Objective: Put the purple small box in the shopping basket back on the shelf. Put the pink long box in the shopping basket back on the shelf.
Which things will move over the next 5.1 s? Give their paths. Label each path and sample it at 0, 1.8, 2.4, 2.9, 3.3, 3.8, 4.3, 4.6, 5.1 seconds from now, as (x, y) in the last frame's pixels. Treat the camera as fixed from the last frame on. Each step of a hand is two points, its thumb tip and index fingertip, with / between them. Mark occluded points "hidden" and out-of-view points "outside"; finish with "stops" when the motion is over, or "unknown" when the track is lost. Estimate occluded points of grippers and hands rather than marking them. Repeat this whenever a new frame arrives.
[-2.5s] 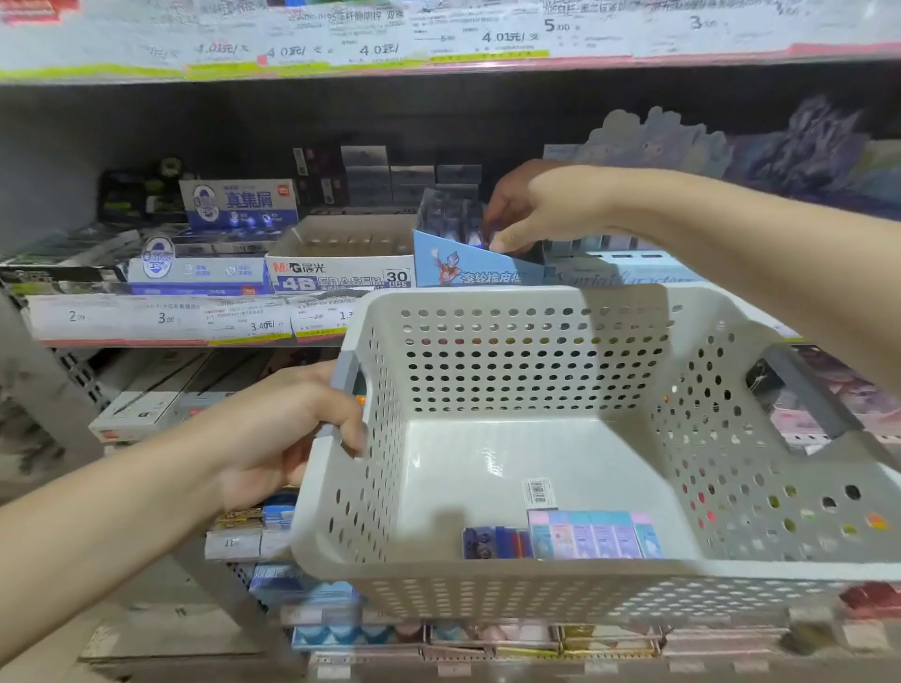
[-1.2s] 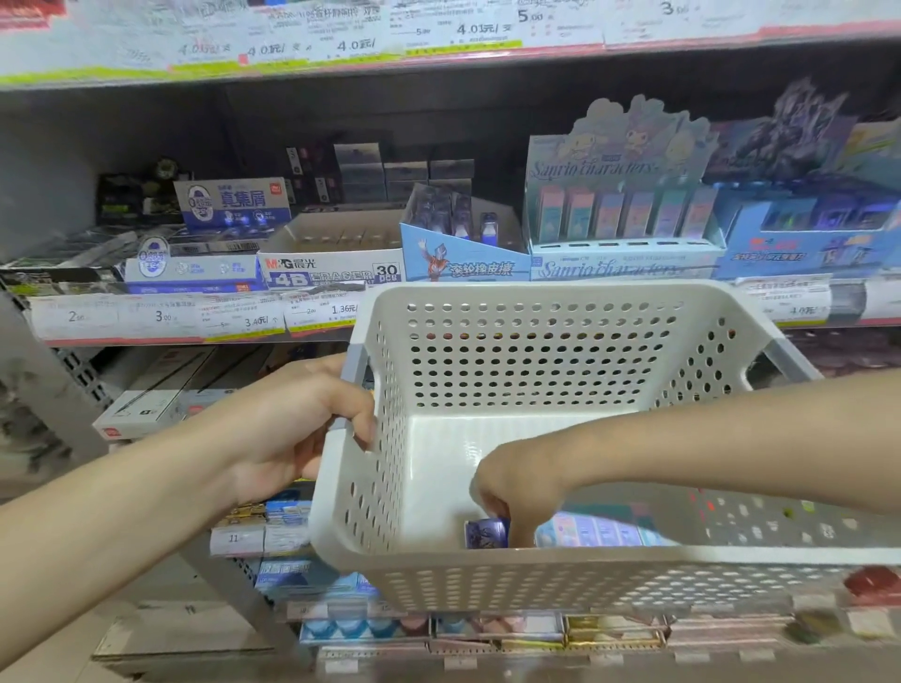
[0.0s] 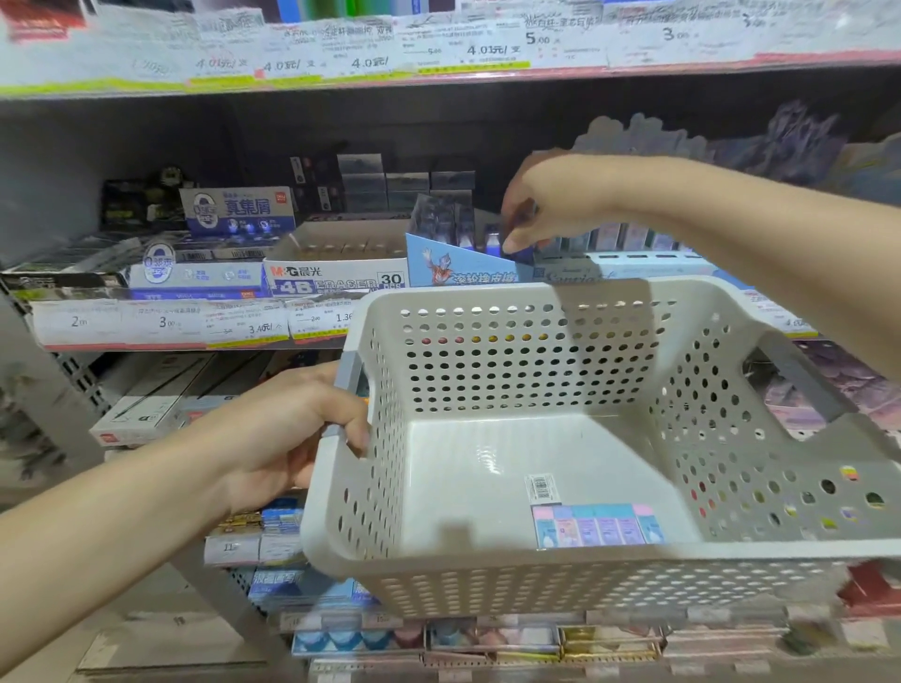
white perforated shopping basket: (563, 439) (549, 434) (542, 437) (540, 438) (541, 434) (534, 440) (532, 439) (517, 446) (556, 449)
small purple box: hidden (457, 525) (515, 195) (505, 216) (506, 219) (501, 221) stops
long pink and blue box: (545, 527) (545, 527) (545, 527) (545, 527) (545, 527) (545, 527) (545, 527) (545, 527) (555, 542)
left hand: (357, 460)/(408, 412) (352, 457)/(408, 408) (346, 458)/(402, 408) (343, 460)/(398, 413) (339, 459)/(392, 416) (335, 463)/(392, 419) (331, 458)/(391, 415) (316, 465)/(372, 418) (364, 454)/(413, 411)
right hand: (502, 244)/(517, 241) (457, 535)/(469, 541) (505, 178)/(487, 190) (487, 213)/(494, 219) (489, 200)/(492, 209) unknown

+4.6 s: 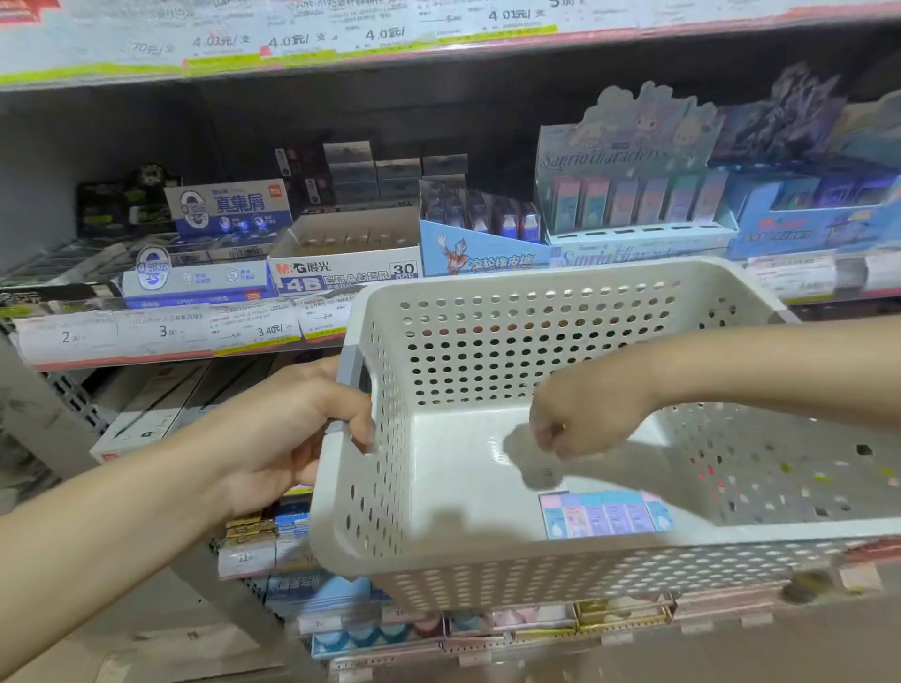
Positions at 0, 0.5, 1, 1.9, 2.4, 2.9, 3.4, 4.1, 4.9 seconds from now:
white perforated shopping basket: (563, 430) (601, 430) (729, 420) (716, 411) (693, 411) (692, 413) (690, 416) (705, 417) (700, 414)
long pink and blue box: (553, 517) (596, 523) (661, 470) (569, 189) (569, 208) (588, 205) stops
long pink and blue box: (576, 515) (576, 515) (576, 515) (576, 515) (576, 515) (576, 515) (728, 495) (623, 189) (609, 202)
left hand: (361, 468)/(405, 414) (410, 452)/(446, 403) (539, 454)/(553, 396) (535, 423)/(545, 383) (521, 435)/(512, 392) (517, 443)/(524, 391) (513, 435)/(511, 390) (535, 449)/(512, 398) (527, 449)/(513, 398)
right hand: (557, 442)/(572, 450) (599, 503)/(613, 511) (644, 453)/(652, 434) (584, 163)/(562, 149) (614, 176)/(560, 185) (661, 468)/(665, 475) (663, 514)/(656, 493) (611, 164)/(598, 145) (601, 183)/(590, 172)

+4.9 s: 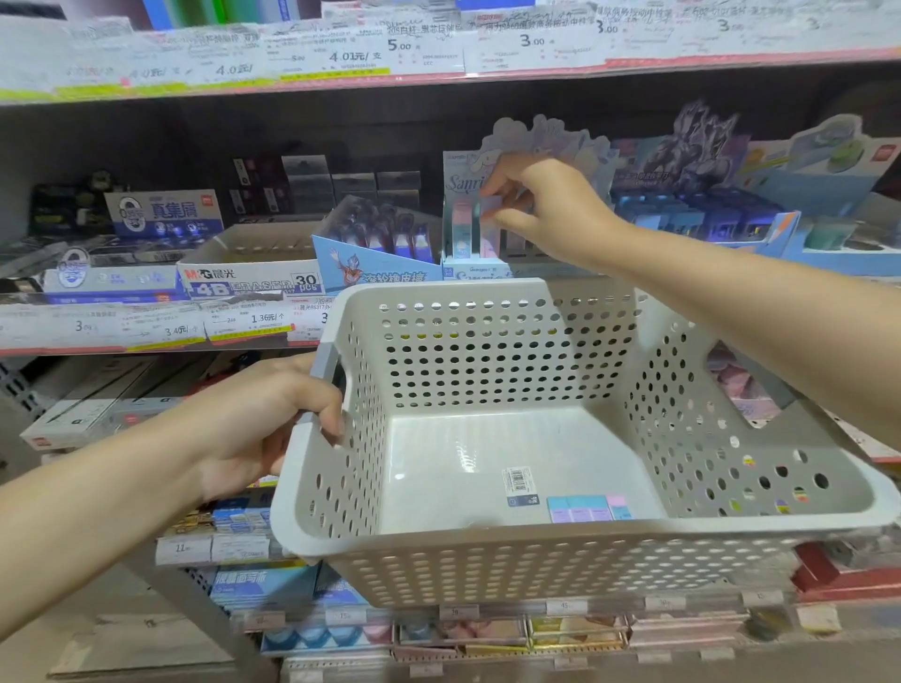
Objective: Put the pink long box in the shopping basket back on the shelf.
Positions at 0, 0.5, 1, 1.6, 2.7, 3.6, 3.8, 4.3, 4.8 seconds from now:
white perforated shopping basket: (532, 434) (533, 438) (539, 437) (548, 432) (548, 428) (550, 431) stops
long lilac and blue box: (559, 510) (559, 510) (565, 515) (506, 401) (518, 223) (518, 231) stops
long lilac and blue box: (579, 508) (579, 508) (579, 508) (579, 508) (579, 508) (579, 508) (589, 511) (533, 437) (556, 216)
left hand: (331, 456)/(376, 408) (337, 454)/(372, 407) (344, 452)/(390, 408) (354, 450)/(397, 403) (352, 440)/(396, 405) (355, 449)/(402, 407) (352, 449)/(403, 404) (352, 456)/(397, 412) (351, 457)/(386, 405)
right hand: (490, 209)/(484, 197) (531, 251)/(485, 216) (574, 505)/(569, 505) (504, 380)/(503, 378) (516, 202)/(514, 188) (579, 487)/(575, 487) (598, 506)/(589, 510) (532, 421)/(533, 400) (555, 191)/(543, 174)

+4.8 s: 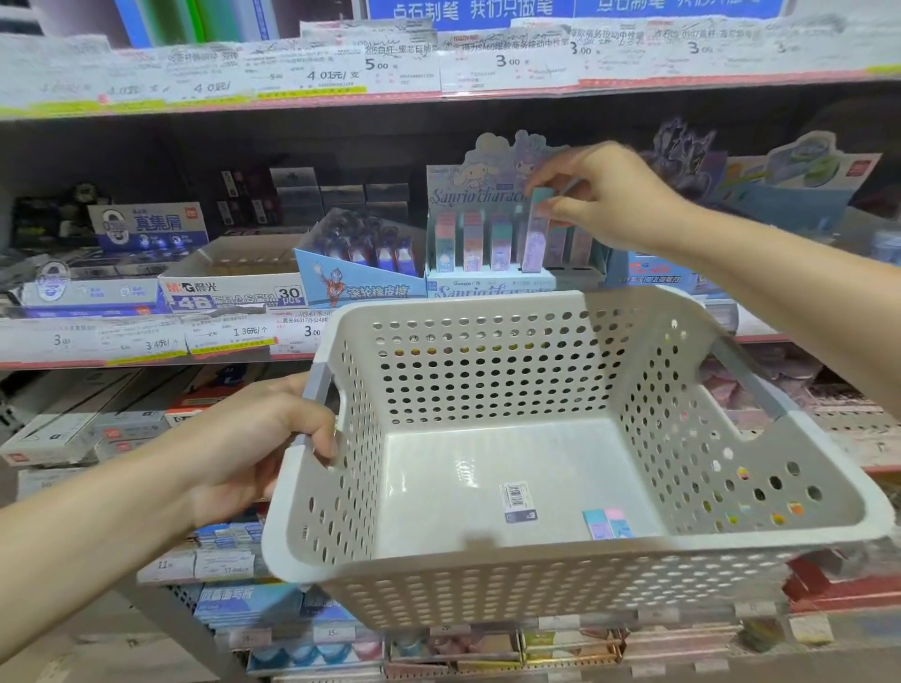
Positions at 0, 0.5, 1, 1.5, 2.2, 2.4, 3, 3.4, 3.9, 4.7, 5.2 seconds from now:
long lilac and blue box: (598, 525) (598, 525) (598, 525) (591, 533) (563, 236) (557, 236) (566, 232) (557, 244) stops
long pink and blue box: (618, 524) (618, 524) (618, 524) (618, 524) (618, 524) (618, 524) (618, 524) (618, 524) (618, 524) (632, 531) (564, 326)
left hand: (326, 475)/(367, 419) (320, 469)/(372, 428) (323, 467)/(376, 426) (331, 467)/(387, 422) (325, 477)/(377, 426) (323, 472)/(376, 429) (329, 459)/(372, 413) (326, 466)/(376, 418) (336, 465)/(384, 418) stops
right hand: (536, 205)/(525, 189) (568, 242)/(528, 214) (566, 443)/(562, 456) (582, 531)/(591, 529) (559, 218)/(563, 198) (553, 212)/(555, 186) (567, 215)/(566, 197) (633, 236)/(557, 214) (568, 416)/(565, 427) (642, 531)/(656, 524) (584, 315)/(570, 308)

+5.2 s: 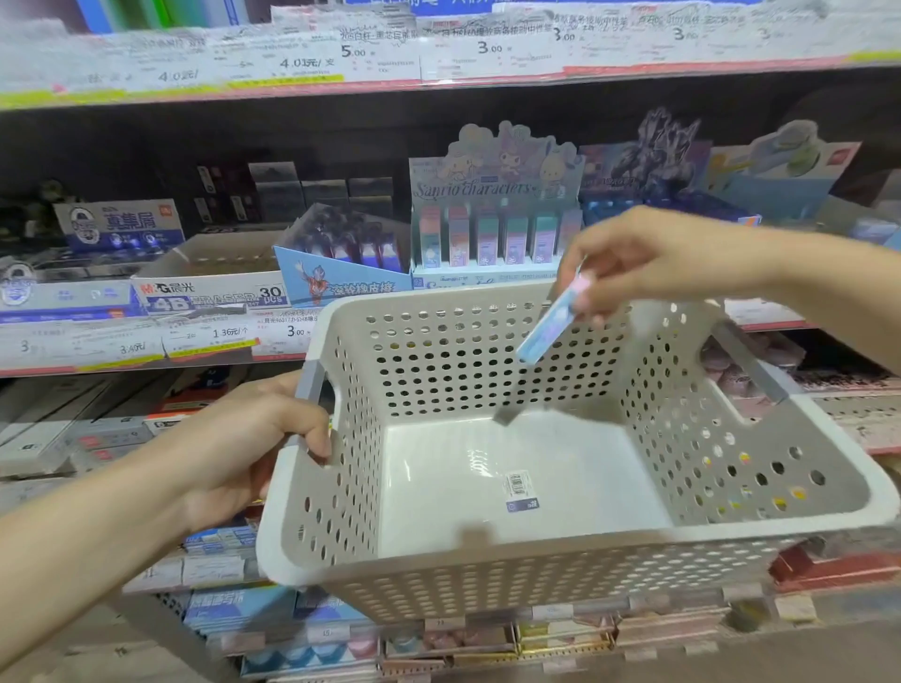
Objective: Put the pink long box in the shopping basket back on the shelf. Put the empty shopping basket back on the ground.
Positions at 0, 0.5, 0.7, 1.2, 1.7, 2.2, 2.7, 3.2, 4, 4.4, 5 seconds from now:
white perforated shopping basket: (529, 445) (529, 446) (527, 449) (532, 450) (539, 460) (497, 502) outside outside outside outside outside
long pink and blue box: (553, 321) (579, 224) (576, 228) (571, 238) (571, 238) (571, 238) (571, 238) hidden hidden hidden hidden
left hand: (319, 465)/(372, 423) (320, 472)/(373, 426) (315, 476)/(368, 429) (322, 469)/(374, 417) (332, 488)/(383, 432) (290, 561)/(334, 490) outside/(167, 677) outside outside outside outside
right hand: (572, 309)/(559, 303) (587, 193)/(582, 185) (586, 201)/(575, 190) (613, 220)/(560, 220) (588, 264)/(553, 208) (637, 445)/(609, 388) (534, 623)/(515, 541) outside/(437, 650) outside outside outside

